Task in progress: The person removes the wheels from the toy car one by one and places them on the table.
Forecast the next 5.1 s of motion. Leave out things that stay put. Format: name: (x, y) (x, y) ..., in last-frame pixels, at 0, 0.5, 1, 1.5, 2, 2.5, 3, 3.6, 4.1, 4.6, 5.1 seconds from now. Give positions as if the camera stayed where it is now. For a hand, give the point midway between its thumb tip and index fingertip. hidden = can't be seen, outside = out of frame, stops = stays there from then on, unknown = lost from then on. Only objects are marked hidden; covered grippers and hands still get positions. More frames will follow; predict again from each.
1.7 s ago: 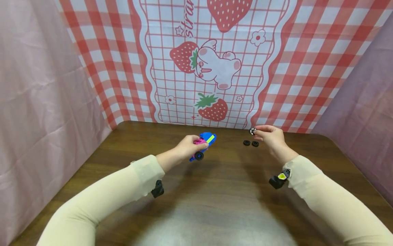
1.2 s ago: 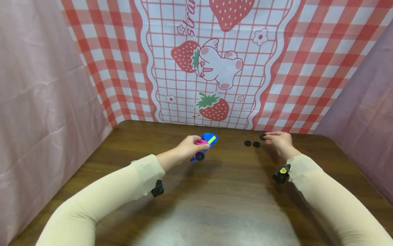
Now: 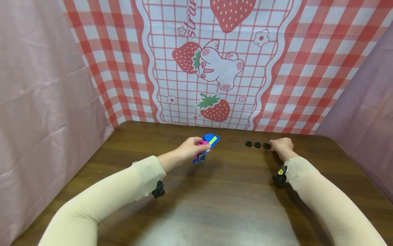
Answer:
blue and pink toy block car: (206, 146) (210, 148) (214, 148) (216, 144) (215, 137) (216, 135) (217, 135) (215, 136) (214, 135) (212, 138) (211, 143)
black toy wheel: (201, 157) (206, 160) (210, 159) (213, 156) (213, 149) (213, 147) (214, 148) (215, 148) (217, 143) (228, 138) (236, 135)
left hand: (212, 145) (215, 150) (220, 148) (222, 144) (221, 136) (222, 134) (222, 135) (220, 138) (219, 136) (217, 135) (217, 142)
right hand: (273, 143) (273, 138) (266, 134) (250, 134) (234, 141) (218, 150) (216, 152) (217, 155) (219, 144) (230, 137) (240, 132)

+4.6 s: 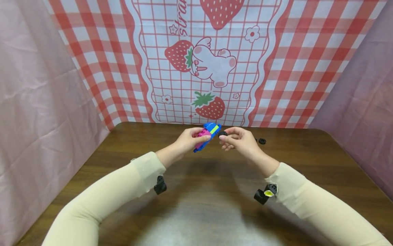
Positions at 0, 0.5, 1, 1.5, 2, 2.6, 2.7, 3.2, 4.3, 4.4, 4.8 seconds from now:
blue and pink toy block car: (207, 135) (207, 141) (203, 146) (202, 151) (202, 151) (204, 150) (205, 150) (208, 154) (208, 156) (209, 155) (212, 152)
black toy wheel: (223, 135) (231, 132) (238, 131) (248, 131) (260, 130) (272, 137) (272, 138) (272, 142) stops
left hand: (212, 133) (212, 139) (209, 144) (209, 149) (208, 148) (211, 147) (211, 148) (214, 151) (214, 153) (215, 153) (218, 151)
right hand: (225, 134) (235, 128) (242, 129) (252, 128) (264, 127) (276, 135) (275, 136) (275, 140) (277, 136) (276, 135) (266, 130)

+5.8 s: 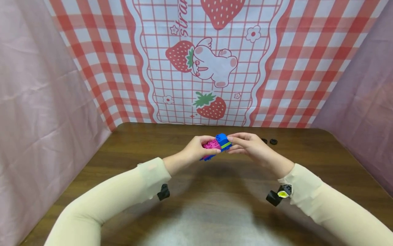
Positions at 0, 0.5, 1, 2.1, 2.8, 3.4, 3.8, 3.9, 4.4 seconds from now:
blue and pink toy block car: (216, 145) (217, 144) (215, 141) (216, 137) (216, 141) stops
left hand: (222, 145) (223, 145) (216, 141) (207, 136) (208, 140) stops

